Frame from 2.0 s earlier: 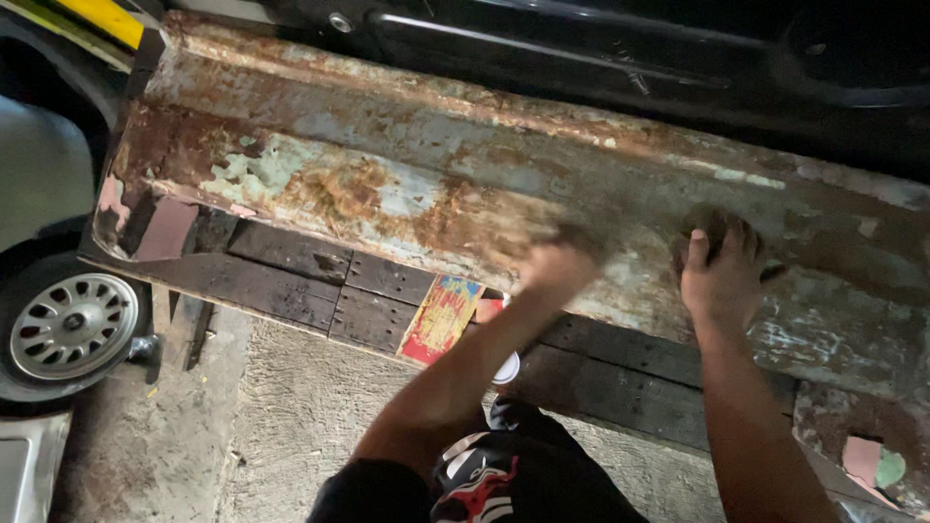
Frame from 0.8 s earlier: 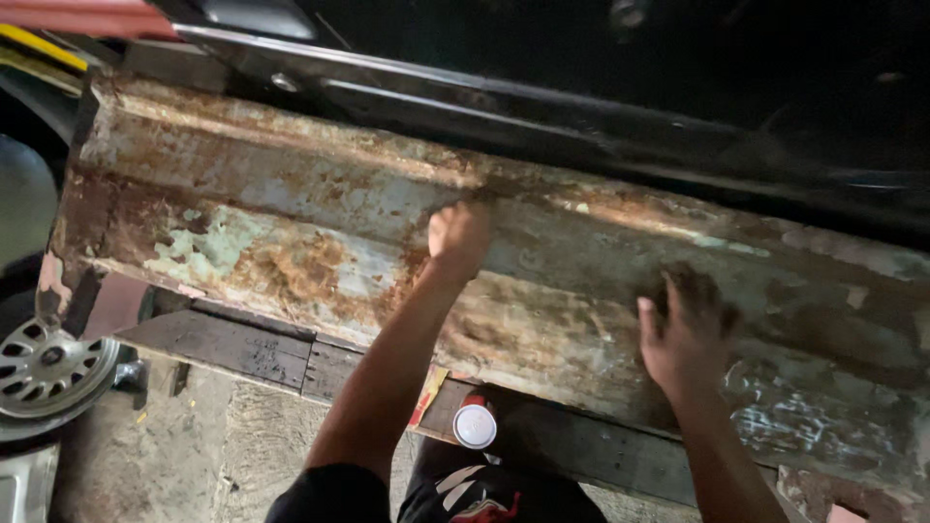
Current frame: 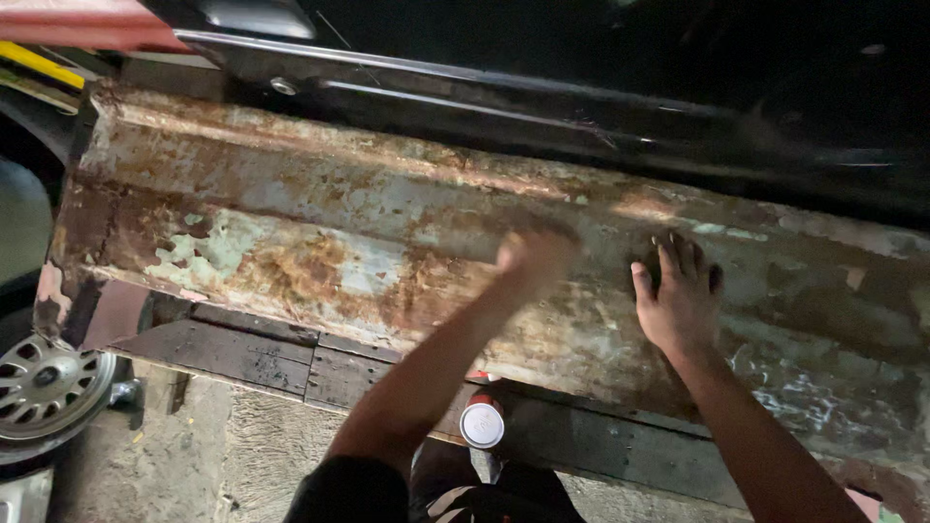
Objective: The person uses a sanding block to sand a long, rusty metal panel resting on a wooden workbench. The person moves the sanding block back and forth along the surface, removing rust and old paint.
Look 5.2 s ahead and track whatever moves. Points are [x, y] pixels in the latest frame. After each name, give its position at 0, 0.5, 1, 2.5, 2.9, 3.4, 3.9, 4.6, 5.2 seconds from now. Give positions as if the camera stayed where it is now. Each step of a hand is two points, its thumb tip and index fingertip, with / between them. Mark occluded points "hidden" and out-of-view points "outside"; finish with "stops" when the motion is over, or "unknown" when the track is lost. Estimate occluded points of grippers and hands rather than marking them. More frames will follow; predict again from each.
grey-green folded sandpaper pad: [552, 232] [533, 215] [525, 208] [513, 198] [548, 286] [561, 310] [620, 263] [554, 216] [524, 255]
left hand: [554, 264]/[547, 259] [526, 232]/[523, 229] [546, 231]/[528, 232] [528, 207]/[520, 203] [584, 267]/[573, 243] [554, 288]/[554, 272] [493, 251]/[486, 225] [446, 250]/[432, 209] [447, 256]/[437, 215]
right hand: [636, 270]/[660, 239] [638, 268]/[666, 238] [639, 267]/[670, 237] [643, 263]/[671, 234] [647, 274]/[657, 241] [604, 296]/[610, 279] [603, 278]/[613, 260] [535, 247]/[538, 229] [518, 271]/[519, 246]

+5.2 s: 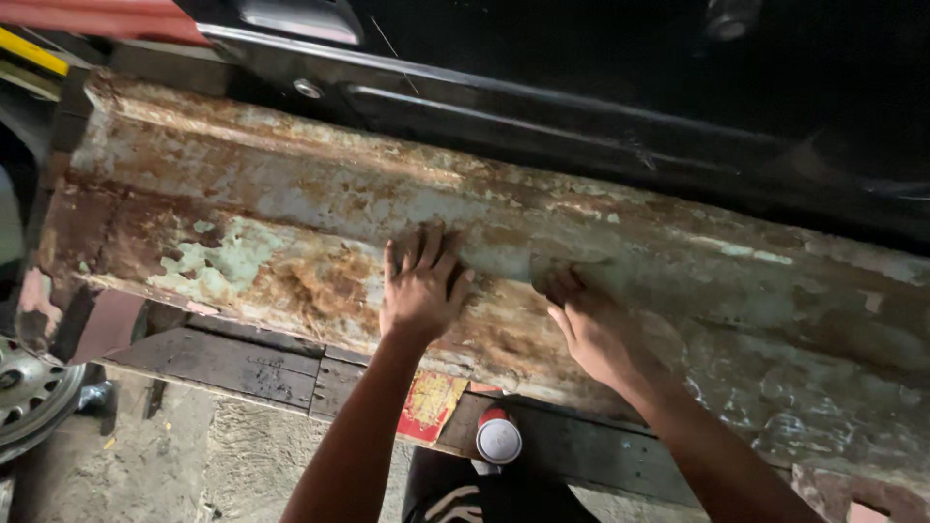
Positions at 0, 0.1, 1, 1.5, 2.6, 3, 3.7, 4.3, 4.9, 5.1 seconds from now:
grey-green folded sandpaper pad: [554, 276] [563, 268] [566, 247] [563, 250] [570, 234] [565, 240] [577, 280] [586, 245] [605, 242] [591, 272]
right hand: [548, 294]/[547, 266] [549, 281]/[550, 259] [551, 272]/[553, 247] [548, 271]/[558, 248] [552, 263]/[556, 244] [550, 264]/[550, 244] [560, 300]/[561, 271] [570, 262]/[575, 243] [597, 262]/[604, 257] [576, 275]/[585, 270]

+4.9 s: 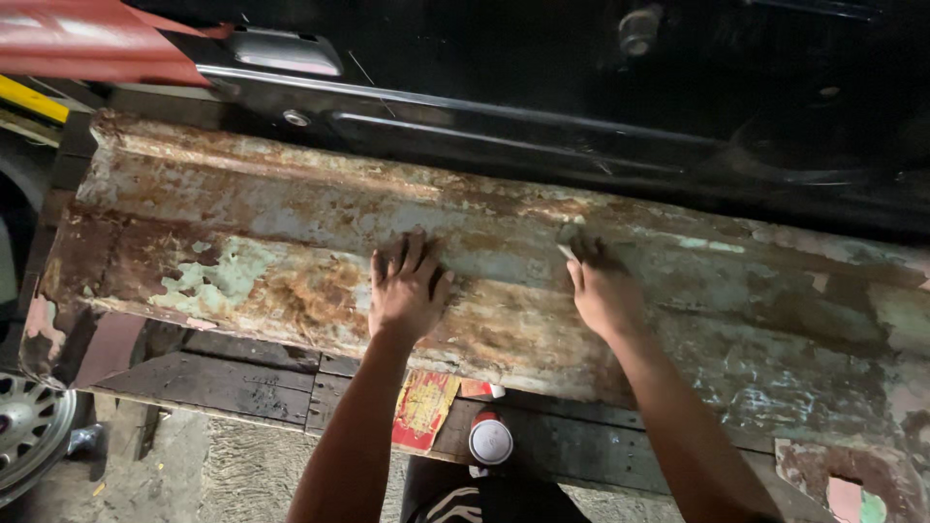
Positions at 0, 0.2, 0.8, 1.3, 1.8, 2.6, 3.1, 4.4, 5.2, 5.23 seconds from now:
grey-green folded sandpaper pad: [577, 244] [564, 271] [549, 279] [568, 274] [563, 274] [602, 256] [603, 249] [514, 277] [558, 255] [549, 264]
right hand: [570, 262]/[577, 258] [551, 274]/[560, 270] [540, 289]/[545, 282] [561, 290]/[565, 268] [562, 290]/[559, 273] [590, 260]/[592, 255] [589, 254]/[589, 245] [510, 294]/[506, 274] [543, 269]/[546, 267] [535, 276]/[537, 272]

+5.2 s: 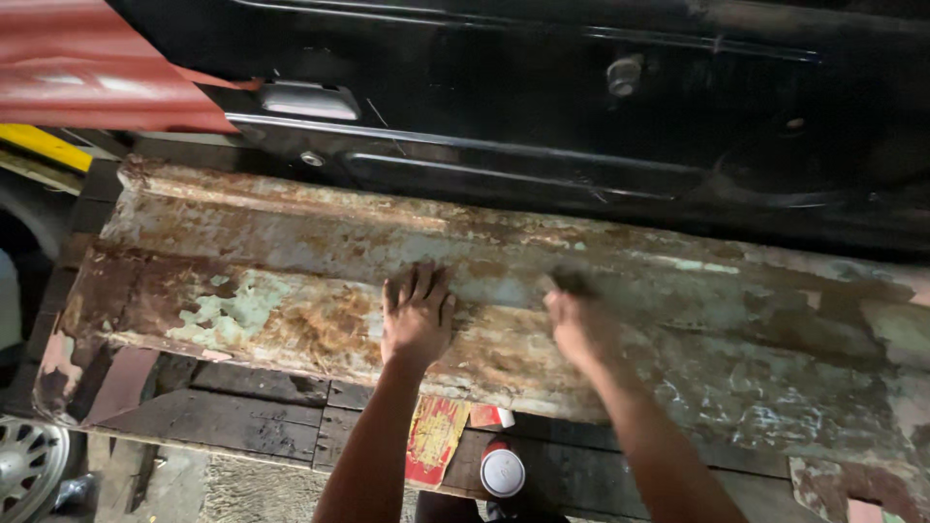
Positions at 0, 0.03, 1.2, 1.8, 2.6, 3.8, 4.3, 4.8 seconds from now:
grey-green folded sandpaper pad: [562, 285] [555, 293] [533, 290] [531, 263] [584, 352] [524, 368] [518, 368] [510, 355]
left hand: [449, 299]/[442, 269] [448, 299]/[441, 269] [440, 298]/[435, 266] [442, 302]/[436, 269] [443, 297]/[437, 267] [413, 324]/[410, 287] stops
right hand: [549, 299]/[552, 297] [541, 306]/[543, 302] [522, 311]/[513, 306] [525, 273]/[532, 261] [584, 398]/[568, 363] [521, 402]/[512, 374] [503, 407]/[504, 371] [500, 387]/[502, 351]

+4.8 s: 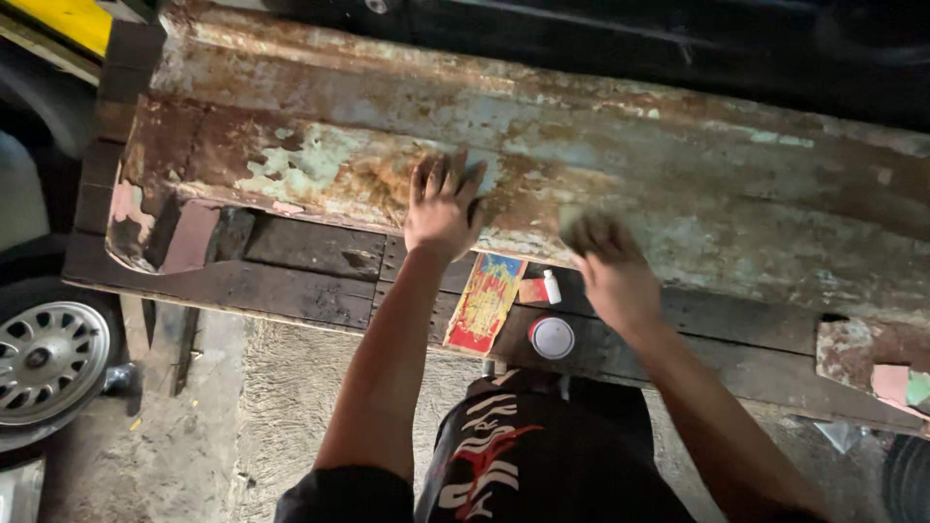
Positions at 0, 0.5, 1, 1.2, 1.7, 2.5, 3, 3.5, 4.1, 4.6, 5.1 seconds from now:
grey-green folded sandpaper pad: [587, 230] [596, 232] [599, 223] [534, 216] [572, 216] [577, 231] [594, 240] [541, 227] [545, 206] [535, 233] [557, 242]
right hand: [575, 261]/[578, 226] [585, 262]/[584, 226] [587, 252]/[585, 221] [527, 252]/[514, 225] [557, 241]/[542, 213] [562, 267]/[559, 234] [579, 273]/[577, 240] [534, 264]/[529, 239] [521, 242]/[524, 209] [533, 274]/[524, 239] [556, 289]/[544, 253]

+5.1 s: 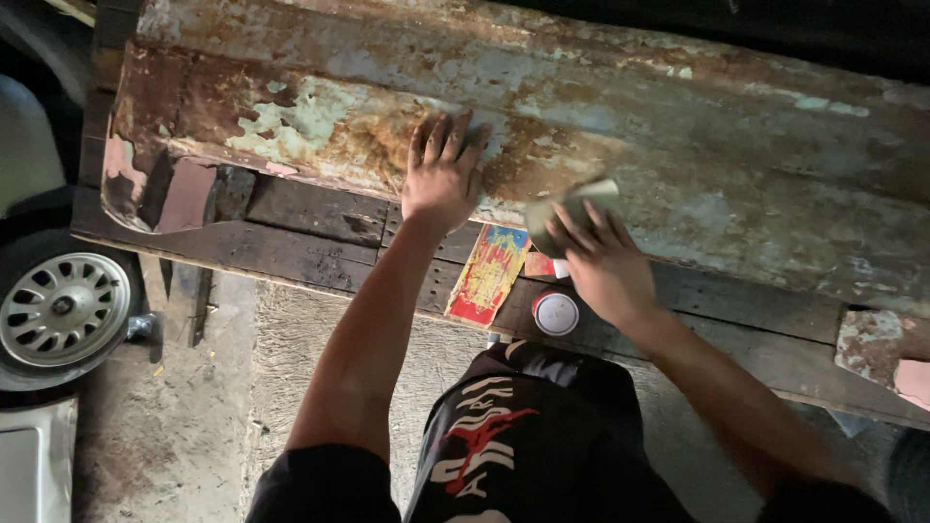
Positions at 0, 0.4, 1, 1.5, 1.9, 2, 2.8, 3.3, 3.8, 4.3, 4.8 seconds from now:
grey-green folded sandpaper pad: [570, 214] [552, 206] [571, 220] [567, 223] [556, 211] [572, 228] [565, 212] [578, 212] [578, 216] [582, 203] [592, 188]
right hand: [566, 264]/[555, 225] [546, 252]/[538, 212] [555, 263]/[547, 224] [552, 259]/[547, 222] [546, 248]/[550, 226] [568, 257]/[574, 243] [554, 244]/[562, 229] [563, 246]/[576, 237] [566, 258]/[569, 227] [564, 235]/[564, 211] [575, 221]/[591, 212]

